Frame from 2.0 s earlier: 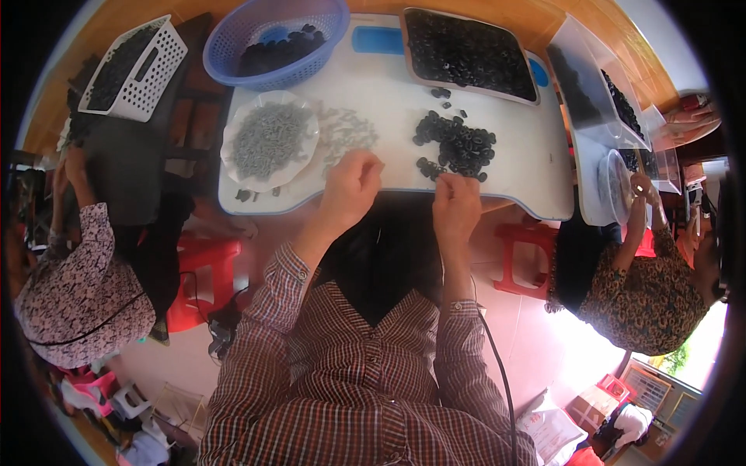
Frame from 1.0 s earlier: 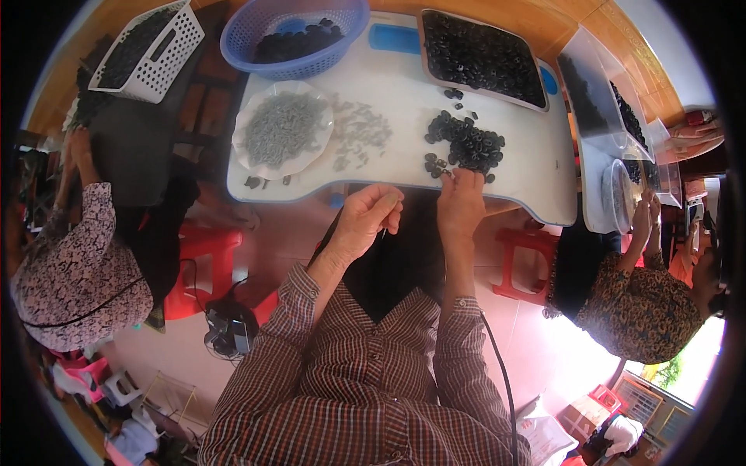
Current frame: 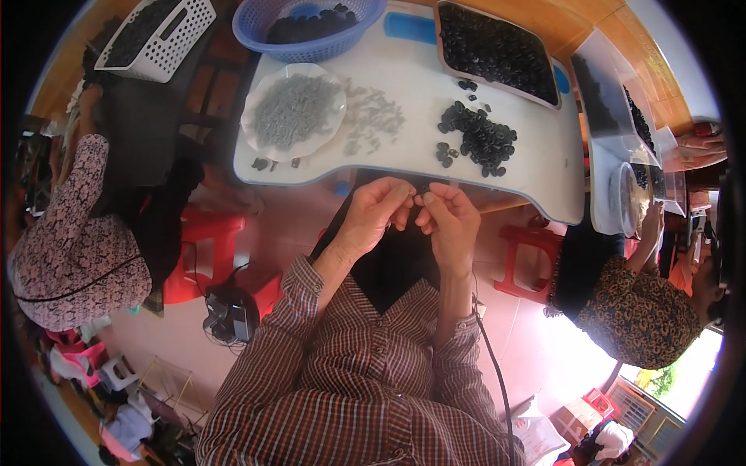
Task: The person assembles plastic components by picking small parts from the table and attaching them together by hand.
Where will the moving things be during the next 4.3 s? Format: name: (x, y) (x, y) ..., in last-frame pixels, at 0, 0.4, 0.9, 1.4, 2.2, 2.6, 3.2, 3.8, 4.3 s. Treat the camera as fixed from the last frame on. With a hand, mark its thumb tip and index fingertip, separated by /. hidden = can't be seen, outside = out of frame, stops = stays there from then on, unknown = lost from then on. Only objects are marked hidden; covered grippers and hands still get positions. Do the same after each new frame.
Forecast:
left hand: (404, 186)/(411, 194) (405, 190)/(413, 196) (402, 190)/(410, 196) (406, 194)/(412, 198) (409, 197)/(413, 202) (408, 198)/(411, 202) stops
right hand: (431, 195)/(430, 184) (427, 199)/(423, 192) (428, 202)/(422, 194) (426, 208)/(432, 193) (424, 208)/(438, 193) (422, 208)/(439, 196) (421, 209)/(425, 199) stops

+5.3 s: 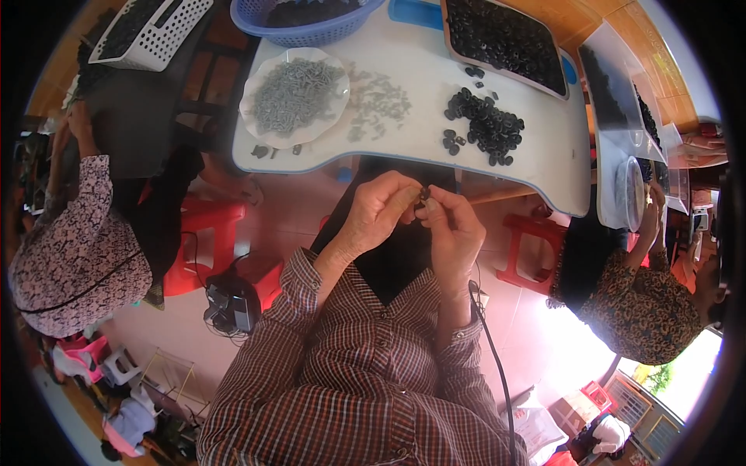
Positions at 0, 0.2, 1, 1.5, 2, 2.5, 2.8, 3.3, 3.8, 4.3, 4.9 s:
black plastic buckle base: (424, 196) (424, 194) (423, 196) (442, 192) (457, 195) (454, 196) (454, 196) (451, 195) (443, 196) (441, 197) (440, 203)
small gray plastic insert: hidden hidden hidden (439, 190) (457, 192) (452, 193) (452, 193) (450, 192) (442, 193) (442, 195) (442, 200)
black oval plastic cap: hidden hidden (448, 143) (448, 143) (446, 155) (443, 169) (441, 177) (430, 185) (421, 182) (429, 186) (430, 193)
left hand: (414, 191)/(418, 195) (414, 191)/(418, 194) (417, 191)/(417, 192) (429, 181)/(429, 178) (446, 150)/(453, 139) (438, 152)/(440, 151) (433, 181)/(443, 168) (428, 196)/(433, 176) (406, 171)/(421, 178) (410, 178)/(422, 174) (426, 205)/(432, 180)
right hand: (431, 201)/(433, 190) (428, 201)/(431, 194) (432, 198)/(428, 198) (447, 196)/(443, 196) (460, 199)/(456, 197) (460, 200)/(454, 198) (461, 200)/(454, 197) (461, 199)/(452, 196) (452, 200)/(444, 197) (455, 200)/(446, 197) (452, 207)/(446, 207)

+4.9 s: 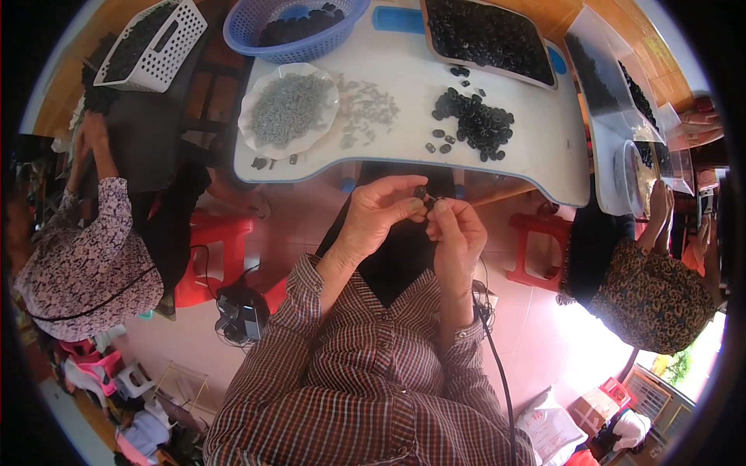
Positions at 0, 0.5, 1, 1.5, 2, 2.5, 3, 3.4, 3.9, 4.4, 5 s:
black oval plastic cap: (421, 192) (422, 194) (423, 198) (423, 197) (422, 202) (420, 206) (421, 210) (419, 214) (417, 221) (417, 205) (417, 204)
left hand: (418, 204)/(423, 179) (419, 204)/(425, 181) (422, 210)/(427, 187) (423, 210)/(426, 189) (421, 212)/(424, 192) (415, 213)/(421, 196) (419, 218)/(425, 202) (417, 221)/(423, 207) (418, 230)/(422, 220) (415, 214)/(421, 197) (416, 209)/(422, 193)
right hand: (444, 204)/(438, 205) (442, 203)/(435, 204) (436, 204)/(432, 205) (435, 203)/(431, 205) (434, 205)/(428, 207) (435, 208)/(426, 213) (435, 212)/(428, 216) (429, 216)/(425, 218) (424, 219)/(423, 226) (429, 209)/(421, 209) (427, 207)/(423, 209)

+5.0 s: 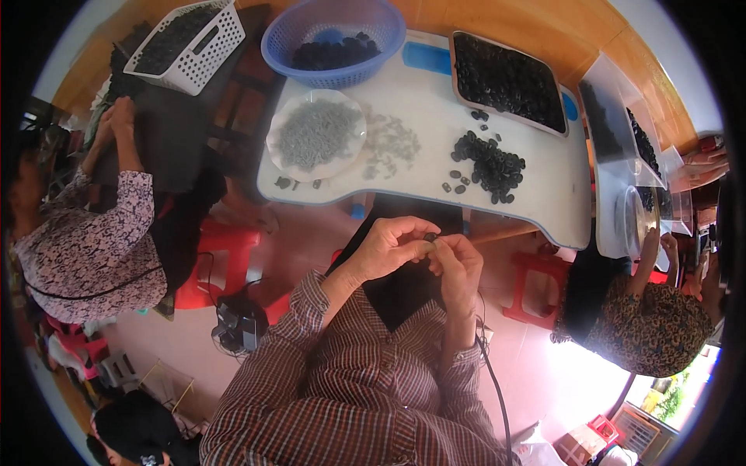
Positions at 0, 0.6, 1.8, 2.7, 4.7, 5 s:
black plastic buckle base: (446, 188) (446, 188) (444, 221) (435, 229) stops
left hand: (429, 242)/(436, 228) (355, 52)/(346, 44) (439, 216)/(440, 215) (431, 223)/(432, 227) (397, 188)/(400, 176) (397, 183)/(398, 179)
right hand: (439, 241)/(434, 242) (437, 237)/(432, 239) (448, 228)/(442, 229) (440, 232)/(433, 234) stops

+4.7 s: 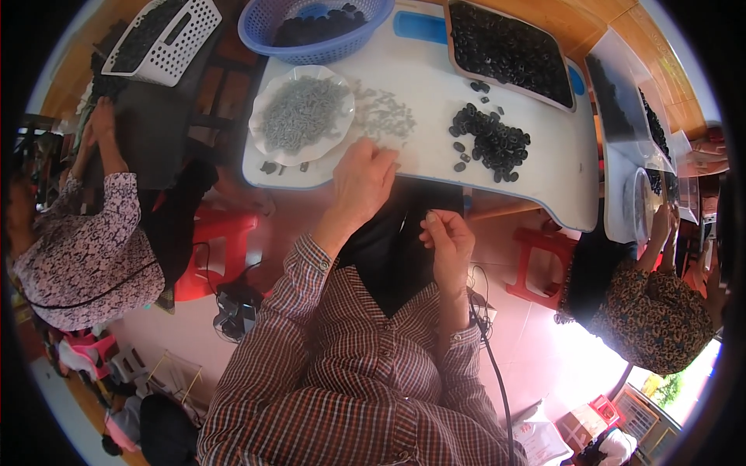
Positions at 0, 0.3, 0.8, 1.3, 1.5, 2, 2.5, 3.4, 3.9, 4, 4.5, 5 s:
black plastic buckle base: (428, 213) (429, 212) (434, 211) (434, 213) (435, 213) (433, 215) (430, 216) (429, 214) (430, 218) (430, 218) (433, 214) (454, 211)
small gray plastic insert: hidden hidden (418, 190) (426, 209) (429, 211) (430, 214) hidden hidden hidden hidden hidden (453, 209)
left hand: (391, 167)/(394, 155) (390, 162)/(391, 157) (411, 191)/(410, 187) (420, 207)/(424, 205) (422, 209)/(427, 209) (422, 209)/(427, 212) (422, 209)/(425, 211) (421, 206)/(423, 209) (424, 210)/(425, 214) (426, 211)/(427, 215) (426, 207)/(429, 211) (450, 169)/(449, 161)
right hand: (433, 215)/(430, 215) (435, 214)/(429, 213) (440, 215)/(433, 213) (443, 218)/(435, 215) (444, 218)/(436, 217) (441, 219)/(433, 219) (435, 221)/(433, 222) (435, 219)/(429, 219) (432, 222)/(430, 224) (435, 221)/(431, 224) (437, 219)/(432, 220) (457, 215)/(452, 215)

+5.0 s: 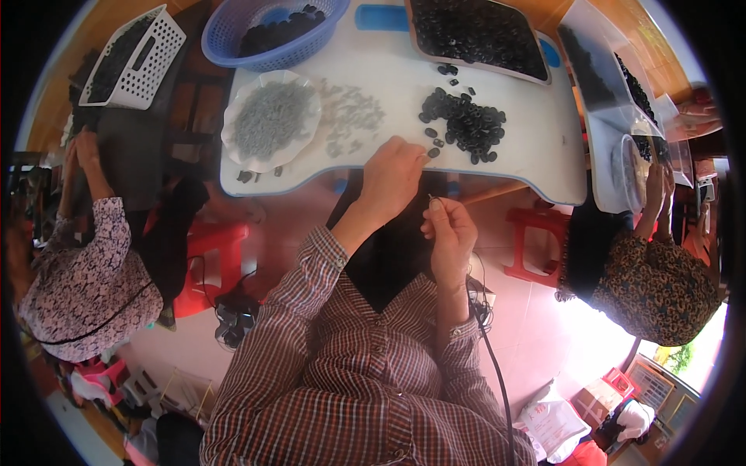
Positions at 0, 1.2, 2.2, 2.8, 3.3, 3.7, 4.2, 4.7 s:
black plastic buckle base: (434, 199) (432, 201) (433, 201) (416, 212) (409, 212) stops
small gray plastic insert: (432, 197) (432, 200) (431, 198) (415, 210) (409, 209) hidden hidden hidden
black oval plastic cap: (434, 153) (419, 194) (405, 201) (397, 202) (399, 204) (399, 208) stops
left hand: (425, 158)/(422, 150) (413, 203)/(413, 189) (408, 210)/(411, 186) (391, 209)/(405, 187) (398, 213)/(408, 189) (398, 217)/(410, 192) (401, 221)/(410, 198) (399, 220)/(408, 198)
right hand: (436, 203)/(432, 204) (440, 204)/(437, 198) (441, 205)/(430, 203) (425, 216)/(420, 216) (418, 215)/(412, 217) stops

